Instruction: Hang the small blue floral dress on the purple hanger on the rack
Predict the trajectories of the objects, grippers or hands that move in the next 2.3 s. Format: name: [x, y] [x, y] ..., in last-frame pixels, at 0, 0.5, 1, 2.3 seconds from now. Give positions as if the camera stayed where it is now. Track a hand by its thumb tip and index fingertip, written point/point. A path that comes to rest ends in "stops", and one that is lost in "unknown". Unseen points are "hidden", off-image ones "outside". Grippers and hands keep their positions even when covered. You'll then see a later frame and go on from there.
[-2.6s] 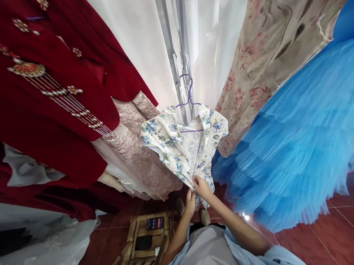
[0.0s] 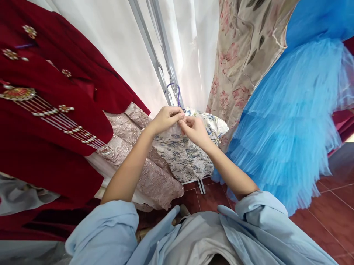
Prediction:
small blue floral dress: [187, 149] [182, 145] [193, 171] [213, 178]
left hand: [185, 117]/[183, 123] [161, 102]/[159, 105] unknown
right hand: [178, 122]/[182, 130] [194, 170]/[198, 175] [180, 176]/[180, 169] [260, 146]/[261, 155]

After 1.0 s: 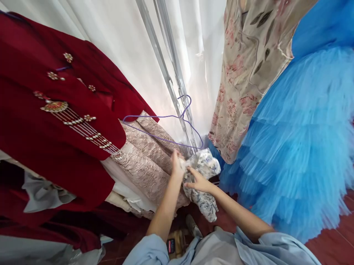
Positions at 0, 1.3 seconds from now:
small blue floral dress: [200, 178] [222, 186]
right hand: [187, 182]/[187, 175] [271, 154]/[273, 163]

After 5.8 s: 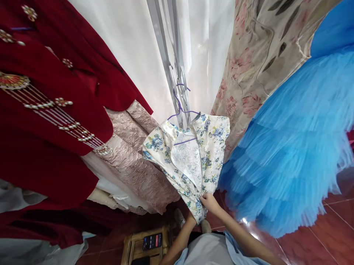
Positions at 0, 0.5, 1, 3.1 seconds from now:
small blue floral dress: [189, 160] [185, 156] [185, 153] [206, 172]
right hand: [200, 199]/[203, 205] [185, 132]/[185, 140] [184, 128]/[183, 133] [225, 107]/[224, 114]

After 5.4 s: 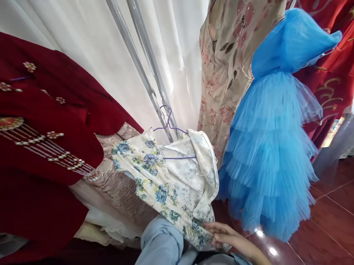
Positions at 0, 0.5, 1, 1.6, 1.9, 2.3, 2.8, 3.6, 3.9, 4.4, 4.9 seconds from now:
small blue floral dress: [171, 180] [173, 174] [180, 169] [185, 167] [184, 167] [181, 167] [181, 168] [184, 154] [174, 160] [192, 198] [205, 205]
right hand: [215, 238]/[204, 227] [191, 203]/[193, 207] [195, 201]/[197, 208] [202, 201]/[205, 205] [200, 204]/[203, 210] [182, 166]/[186, 172] [173, 130]/[176, 136] [181, 161]/[184, 166] [192, 191]/[194, 196] [173, 200]/[177, 197] [223, 182]/[223, 184]

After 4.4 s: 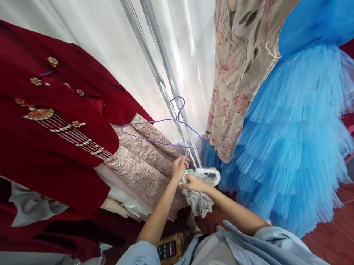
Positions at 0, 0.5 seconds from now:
small blue floral dress: [199, 188] [211, 196]
left hand: [183, 156]/[187, 162] [190, 186]/[189, 193]
right hand: [181, 188]/[184, 185] [231, 175]/[231, 177]

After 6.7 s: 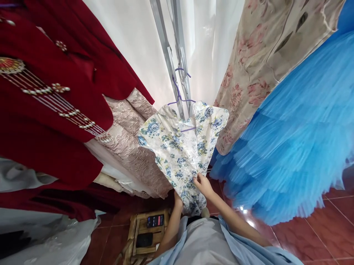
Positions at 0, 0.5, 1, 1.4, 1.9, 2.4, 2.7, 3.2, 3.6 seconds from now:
small blue floral dress: [184, 151] [187, 141] [188, 141] [187, 142] [184, 137] [186, 141] [185, 134] [184, 149] [203, 177]
left hand: [174, 182]/[175, 181] [196, 187]/[197, 185] [194, 186]/[196, 184] [197, 183]/[196, 187] [190, 165]/[191, 166] [187, 106]/[185, 111] [172, 90]/[170, 95] [143, 119]/[149, 127] [199, 169]/[196, 173]
right hand: [194, 178]/[198, 182] [194, 185]/[199, 188] [194, 184]/[196, 186] [189, 156]/[195, 162] [176, 105]/[182, 113] [181, 114]/[185, 121] [189, 149]/[190, 154] [180, 164]/[181, 158] [204, 162]/[210, 166]

